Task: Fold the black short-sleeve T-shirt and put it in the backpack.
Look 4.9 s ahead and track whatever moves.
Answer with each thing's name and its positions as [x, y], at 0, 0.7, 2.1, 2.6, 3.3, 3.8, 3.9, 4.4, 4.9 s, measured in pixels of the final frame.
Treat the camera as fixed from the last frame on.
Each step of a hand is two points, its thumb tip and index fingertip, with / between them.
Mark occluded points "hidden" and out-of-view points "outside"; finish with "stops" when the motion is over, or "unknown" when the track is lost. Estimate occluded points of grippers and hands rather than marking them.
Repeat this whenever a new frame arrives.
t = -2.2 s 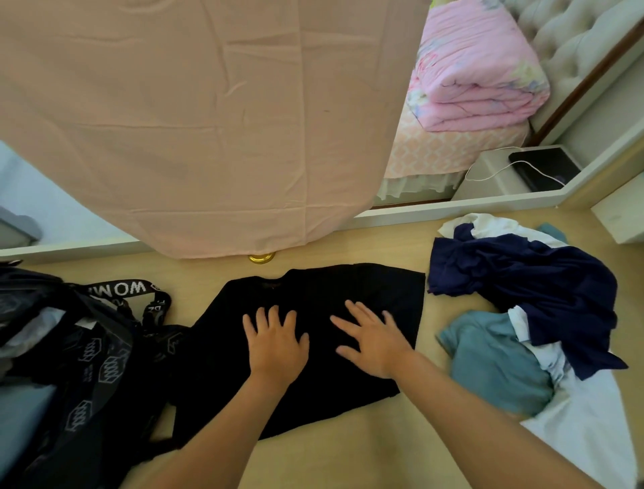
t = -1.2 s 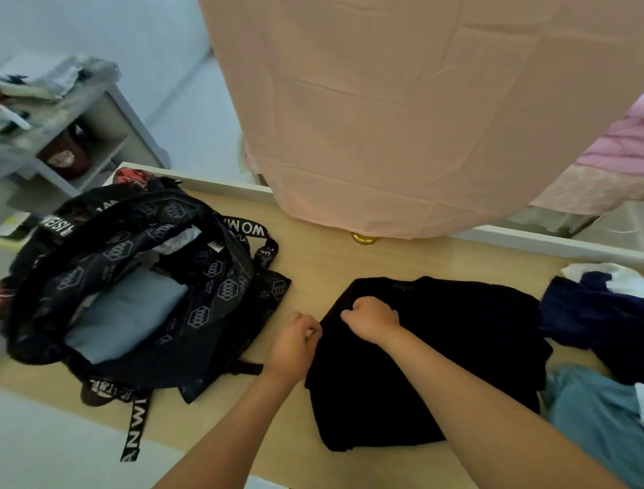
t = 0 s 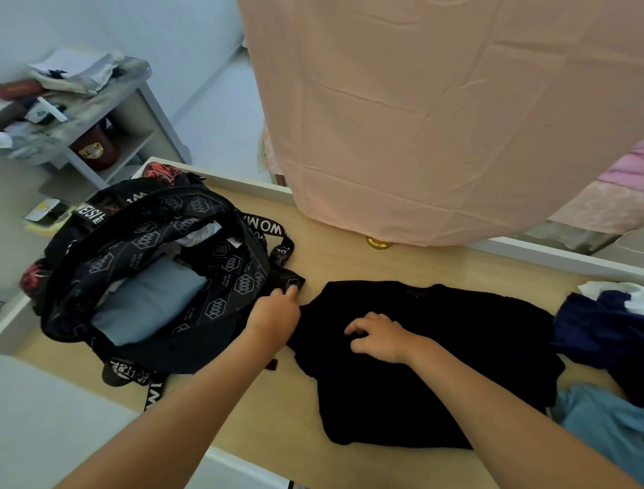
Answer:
black T-shirt: [423, 368] [409, 366] [417, 355] [418, 358] [419, 350] [414, 349] [414, 349] [415, 365] [403, 371]
black backpack with lettered straps: [161, 282] [176, 278] stops
left hand: [278, 317]/[289, 310] [386, 412]/[395, 371] [345, 282]/[352, 260] [357, 298]/[369, 278] [347, 281]/[350, 267] [340, 388]/[324, 395] [340, 398]/[334, 392] [335, 415]/[321, 410] [277, 392]/[286, 410]
right hand: [349, 343]/[344, 331] [433, 384]/[412, 320] [501, 288]/[505, 277] [485, 324]/[478, 307] [498, 313]/[504, 282] [417, 408]/[407, 369] [410, 418]/[396, 379] [396, 447]/[386, 392] [392, 447]/[385, 396]

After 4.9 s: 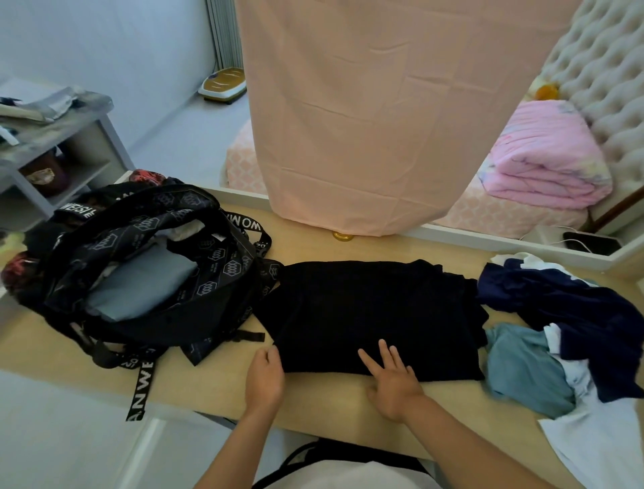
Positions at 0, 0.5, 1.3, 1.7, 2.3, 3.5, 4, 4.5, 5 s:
black T-shirt: [374, 318] [357, 333] [378, 346] [374, 345] [380, 349] [398, 342] [387, 351] [365, 340] [342, 328]
left hand: [272, 347]/[280, 362] [300, 359]/[307, 340] [372, 303]/[376, 297] [368, 275]/[365, 275] [406, 304]/[405, 292] [429, 304]/[453, 295] [453, 316]/[476, 316] [404, 283]/[415, 282] [342, 329]/[339, 309]
right hand: [371, 385]/[361, 346] [400, 361]/[402, 341] [440, 318]/[443, 304] [435, 283]/[437, 285] [480, 324]/[488, 310] [449, 332]/[456, 347] [455, 344]/[464, 345] [420, 332]/[429, 327] [374, 346]/[370, 317]

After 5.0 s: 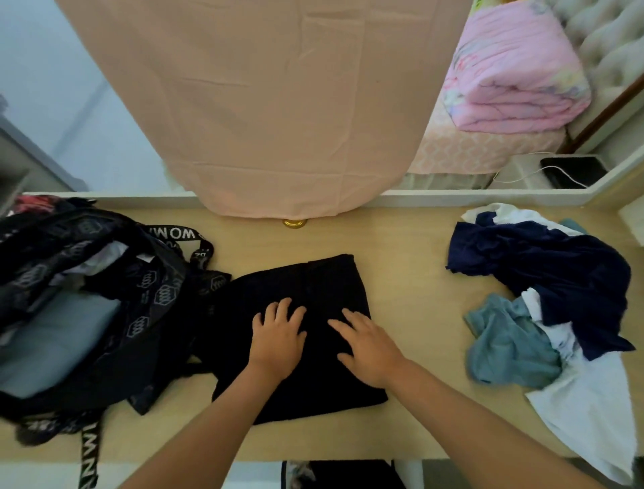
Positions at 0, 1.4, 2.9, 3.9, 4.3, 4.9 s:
black T-shirt: [302, 338] [343, 339] [341, 343] [350, 328] [346, 326] [343, 340]
left hand: [303, 338]/[297, 315] [256, 305]/[234, 305] [276, 348]/[269, 342] [334, 373]/[341, 333] [325, 410]/[320, 363] [332, 401]/[337, 367]
right hand: [339, 352]/[331, 319] [282, 298]/[274, 275] [290, 288]/[277, 293] [370, 335]/[359, 307] [339, 409]/[331, 363] [369, 378]/[354, 372]

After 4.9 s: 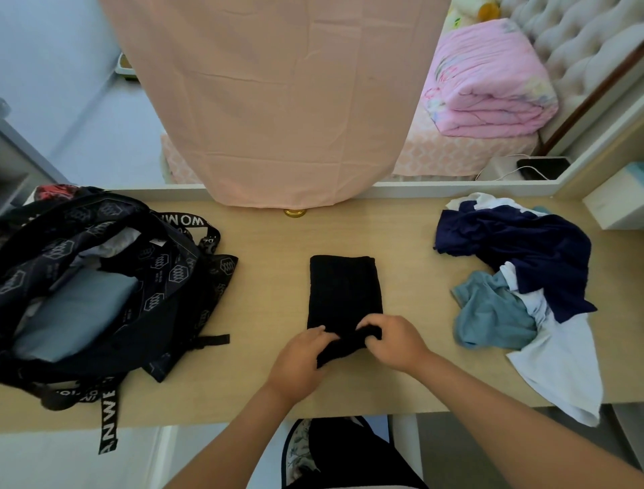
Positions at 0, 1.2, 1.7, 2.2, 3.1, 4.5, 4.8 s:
black T-shirt: [344, 305] [346, 300] [346, 288] [343, 288] [263, 298] [121, 258] [121, 260]
black backpack with lettered straps: [101, 297] [101, 297] [101, 297] [101, 297] [101, 297] [89, 295] [86, 294]
left hand: [336, 359]/[340, 330] [332, 346]/[336, 308] [319, 278]/[319, 257] [331, 271]/[321, 264] [247, 276]/[248, 267] [41, 266]/[52, 225] [50, 276]/[62, 232]
right hand: [368, 338]/[355, 333] [364, 340]/[353, 302] [363, 271]/[367, 258] [359, 267]/[353, 260] [255, 265]/[268, 279] [129, 266]/[123, 249] [122, 255]/[117, 246]

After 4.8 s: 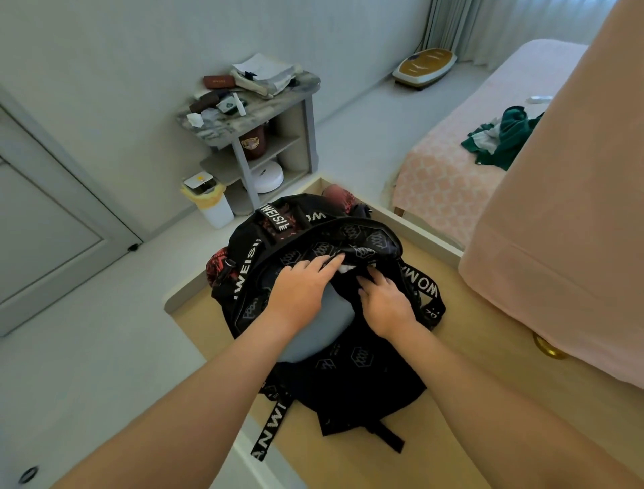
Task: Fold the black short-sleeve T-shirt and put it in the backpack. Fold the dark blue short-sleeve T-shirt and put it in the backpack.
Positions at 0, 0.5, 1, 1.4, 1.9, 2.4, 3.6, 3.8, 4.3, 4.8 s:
black T-shirt: [354, 290] [370, 290] [381, 303] stops
black backpack with lettered straps: [317, 308] [317, 304] [318, 306] [328, 286] stops
left hand: [311, 286]/[340, 253] [344, 330]/[336, 291] [368, 321]/[362, 285] [529, 428]/[525, 399] outside outside outside outside outside outside
right hand: [360, 290]/[358, 274] [357, 326]/[378, 287] [415, 294]/[408, 282] [525, 431]/[521, 412] outside outside outside outside outside outside

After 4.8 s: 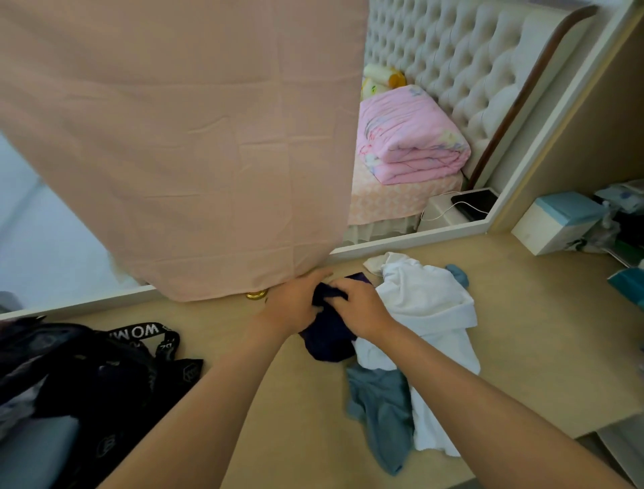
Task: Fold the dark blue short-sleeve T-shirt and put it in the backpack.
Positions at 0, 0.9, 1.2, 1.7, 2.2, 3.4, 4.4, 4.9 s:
dark blue T-shirt: [329, 325] [303, 341] [296, 337] [273, 351] [305, 365] [311, 418] [299, 382] [302, 400]
white garment: [428, 323] [415, 331] [411, 319] [434, 301] [450, 283] stops
teal garment: [382, 411] [382, 411] [371, 415] [411, 399] [485, 355] stops
left hand: [321, 309]/[330, 276] [321, 354]/[336, 350] [287, 328]/[287, 323] [329, 360]/[331, 325] [361, 368]/[366, 370] [240, 406]/[238, 387] [233, 365]/[211, 337] [225, 357]/[225, 349]
right hand: [329, 298]/[323, 294] [419, 319]/[412, 303] [380, 352]/[367, 321] [385, 356]/[373, 321] [391, 334]/[383, 319] [280, 377]/[274, 375] [277, 398]/[274, 375] [242, 338]/[246, 345]

